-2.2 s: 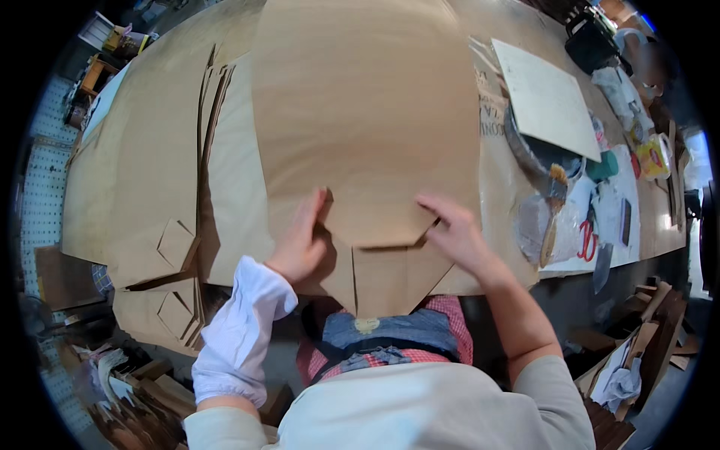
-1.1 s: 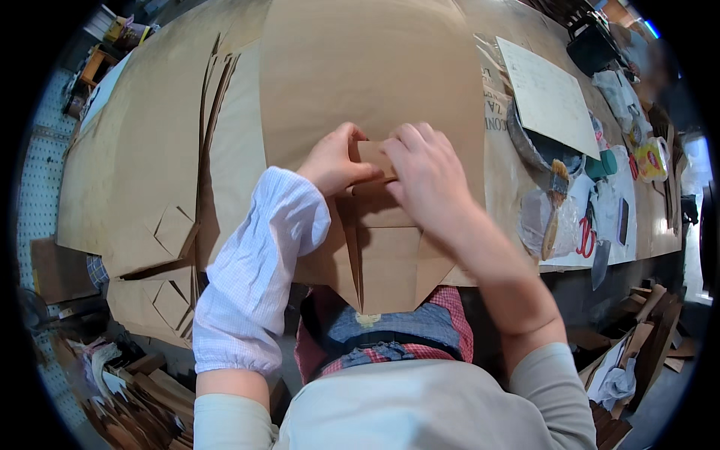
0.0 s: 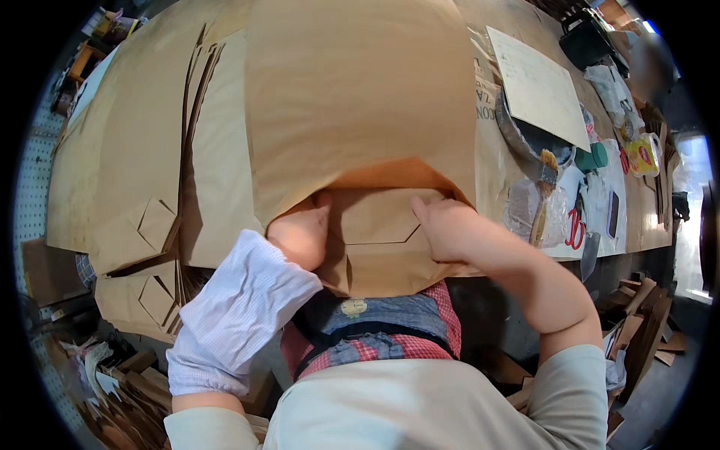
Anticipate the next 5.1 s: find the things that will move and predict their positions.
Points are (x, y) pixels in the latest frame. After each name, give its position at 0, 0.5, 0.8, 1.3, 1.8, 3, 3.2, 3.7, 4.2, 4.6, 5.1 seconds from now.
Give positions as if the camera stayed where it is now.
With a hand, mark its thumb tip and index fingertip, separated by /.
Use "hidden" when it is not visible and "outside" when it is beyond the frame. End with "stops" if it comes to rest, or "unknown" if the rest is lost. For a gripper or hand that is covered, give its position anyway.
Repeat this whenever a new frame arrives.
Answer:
brown paper bag: (360, 129) (360, 129) (365, 115) (371, 107) (361, 110) (358, 134) (358, 135) (360, 134) stops
wooden-handled glue brush: (544, 191) (544, 191) (544, 191) (577, 184) (570, 173) (448, 213) (481, 224) (410, 209) (385, 216) (454, 223) (418, 149)
left hand: (314, 233)/(319, 190) (313, 236)/(331, 202) (327, 211)/(321, 206) (331, 255)/(326, 212) (310, 268)/(315, 211) (343, 253)/(334, 173) (337, 251)/(326, 200) (326, 247)/(319, 221) (331, 204)/(322, 199) (327, 194)/(325, 191) (354, 211)/(354, 211)
right hand: (433, 246)/(425, 208) (425, 248)/(431, 242) (421, 209)/(429, 205) (568, 189)/(573, 180) (564, 175)/(563, 164) (444, 209)/(443, 208) (476, 218)/(473, 217) (416, 215)/(408, 201) (379, 208)/(378, 217) (454, 216)/(454, 219) (449, 160)/(426, 145)

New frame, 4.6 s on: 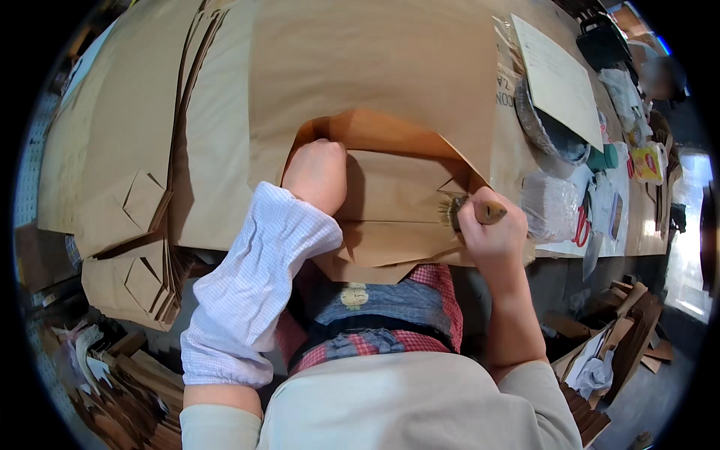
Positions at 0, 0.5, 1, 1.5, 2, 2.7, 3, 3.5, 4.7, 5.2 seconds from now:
brown paper bag: (371, 107) (375, 102) (374, 97) (378, 88) (375, 95) (377, 99) (378, 104) (377, 94) (384, 71) (376, 93)
wooden-handled glue brush: (472, 211) (435, 129) (422, 136) (415, 223) (419, 284) (401, 299) (411, 296) (467, 148) (555, 198) (553, 199)
left hand: (333, 171)/(330, 168) (362, 191)/(362, 192) (347, 192)/(338, 148) (345, 182)/(351, 134) (343, 178)/(345, 129) (344, 157)/(348, 136) (338, 152)/(345, 131) (333, 185)/(345, 164) (320, 185)/(319, 167) (309, 169)/(308, 161)
right hand: (471, 204)/(471, 207) (465, 144)/(443, 126) (461, 146)/(437, 132) (426, 222)/(415, 212) (416, 295)/(409, 282) (407, 312)/(393, 295) (410, 303)/(399, 290) (453, 143)/(451, 141) (552, 216)/(549, 192) (451, 180)/(448, 171)

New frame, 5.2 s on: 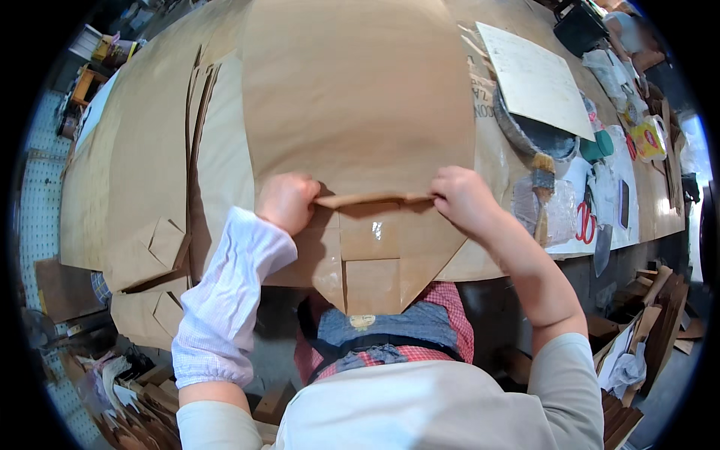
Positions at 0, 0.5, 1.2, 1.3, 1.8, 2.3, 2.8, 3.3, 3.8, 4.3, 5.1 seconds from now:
brown paper bag: (358, 129) (361, 145) (358, 139) (359, 139) (357, 137) (348, 118) (158, 121) (148, 170) (150, 152) stops
brown paper bag: hidden hidden (361, 282) (361, 282) (361, 282) (361, 282) (361, 282) (330, 111) (358, 129) (358, 136) (360, 135)
left hand: (309, 206)/(308, 199) (312, 260)/(334, 237) (326, 234)/(314, 235) (329, 228)/(316, 231) (340, 243)/(344, 214) (389, 254)/(386, 216) (139, 219)/(134, 196) (149, 277)/(143, 246) (327, 209)/(306, 188) (303, 223)/(300, 210) (344, 197)/(330, 169)
right hand: (441, 199)/(437, 191) (444, 259)/(416, 233) (418, 233)/(427, 231) (416, 230)/(426, 229) (392, 241)/(405, 215) (428, 226)/(441, 184) (400, 214)/(396, 198) (405, 220)/(400, 203) (431, 201)/(438, 176) (442, 209)/(430, 197) (432, 192)/(429, 179)

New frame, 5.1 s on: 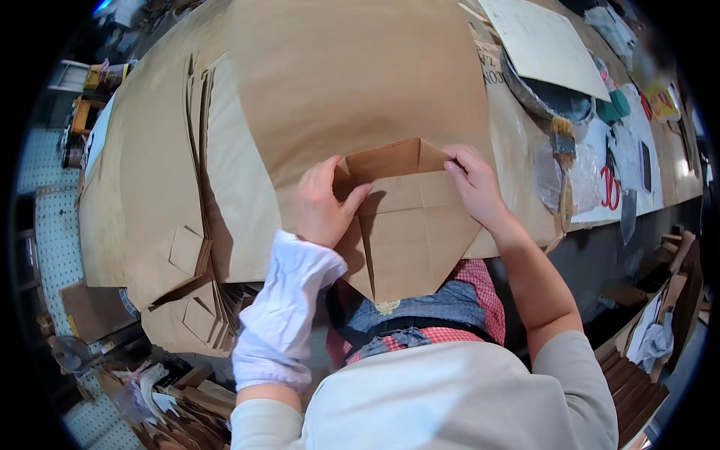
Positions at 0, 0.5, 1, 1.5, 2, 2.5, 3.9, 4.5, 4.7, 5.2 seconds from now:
brown paper bag: (362, 118) (364, 121) (356, 124) (372, 129) (361, 124) (364, 117) (372, 95) (364, 127) (361, 126) (372, 136)
wooden-handled glue brush: (565, 163) (565, 163) (565, 163) (565, 163) (565, 163) (565, 163) (603, 103) (390, 184) (410, 212) (509, 207)
left hand: (357, 183)/(338, 156) (329, 187)/(345, 175) (369, 153)/(360, 145) (402, 234)/(398, 240) (344, 222)/(345, 187) (353, 209)/(342, 199) (367, 267)/(339, 177) (376, 255)/(346, 165) (377, 250)/(352, 169) (369, 254)/(349, 214)
right hand: (447, 167)/(443, 155) (347, 205)/(356, 205) (396, 186)/(388, 171) (439, 224)/(434, 213) (472, 202)/(453, 177) (449, 183)/(447, 174) (615, 98)/(612, 94) (373, 190)/(373, 191) (408, 202)/(412, 203) (499, 204)/(496, 198)

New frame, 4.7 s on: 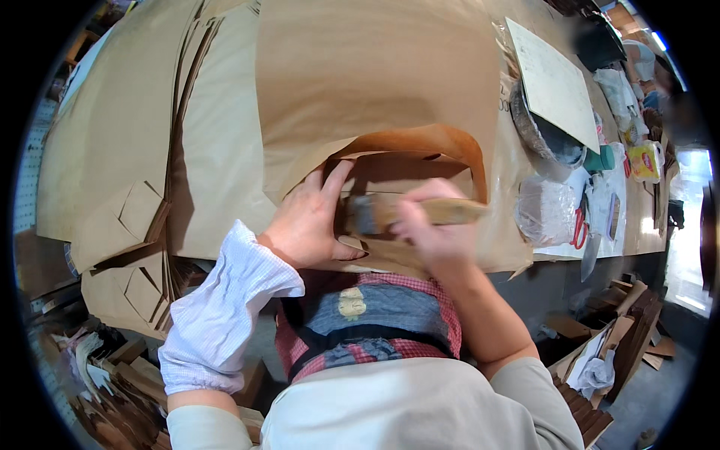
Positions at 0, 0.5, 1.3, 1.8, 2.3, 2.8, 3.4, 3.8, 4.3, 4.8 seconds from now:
brown paper bag: (377, 112) (378, 127) (377, 124) (378, 122) (382, 115) (378, 112) (387, 96) (385, 100) (385, 105) (384, 108)
wooden-handled glue brush: (405, 214) (507, 229) (446, 213) (462, 231) (445, 137) (429, 147) (438, 237) (428, 289) (394, 249) (428, 280)
left hand: (352, 247)/(347, 156) (343, 250)/(328, 203) (330, 192)/(323, 193) (340, 179)/(323, 175) (347, 185)/(347, 185) (327, 187)/(320, 145) (352, 200)/(351, 143) (352, 194)/(351, 138) (348, 170)/(356, 142) (343, 167)/(352, 141)
right hand: (402, 203)/(406, 205) (493, 224)/(493, 218) (447, 208)/(448, 211) (458, 223)/(458, 221) (483, 160)/(464, 139) (464, 155)/(441, 140) (448, 236)/(439, 218) (424, 301)/(419, 284) (395, 238)/(392, 237) (427, 288)/(424, 278)

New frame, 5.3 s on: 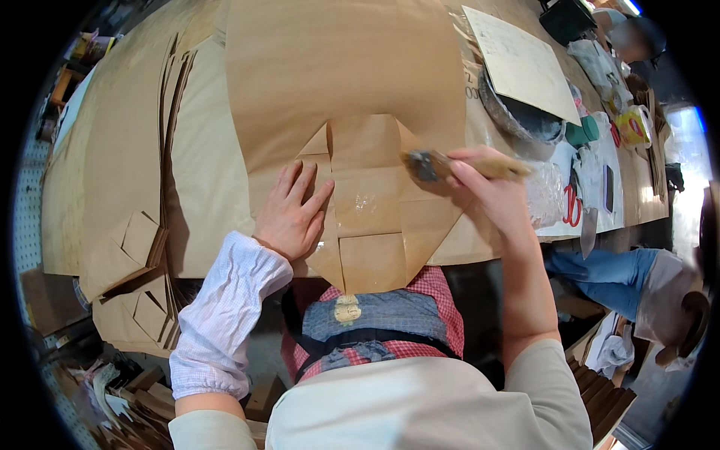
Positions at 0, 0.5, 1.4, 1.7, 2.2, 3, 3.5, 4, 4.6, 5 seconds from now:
brown paper bag: (347, 112) (346, 107) (344, 108) (347, 113) (354, 132) (352, 121) (354, 116) (343, 107) (88, 148) (115, 176)
wooden-handled glue brush: (461, 166) (373, 152) (531, 167) stops
left hand: (317, 214)/(328, 183) (318, 216)/(319, 187) (301, 198)/(298, 169) (290, 186)/(291, 178) (300, 246)/(326, 215) (314, 214)/(301, 218) (346, 227)/(330, 194) (369, 237)/(369, 192) (97, 227)/(93, 208) (128, 262)/(124, 244)
right hand: (449, 165)/(448, 162) (357, 149)/(358, 147) (479, 201)/(475, 183) (432, 177)/(427, 169) (438, 245)/(413, 220) (414, 213)/(424, 214) (388, 218)/(399, 199) (417, 215)/(435, 172) (400, 192)/(393, 183) (395, 190)/(388, 183)

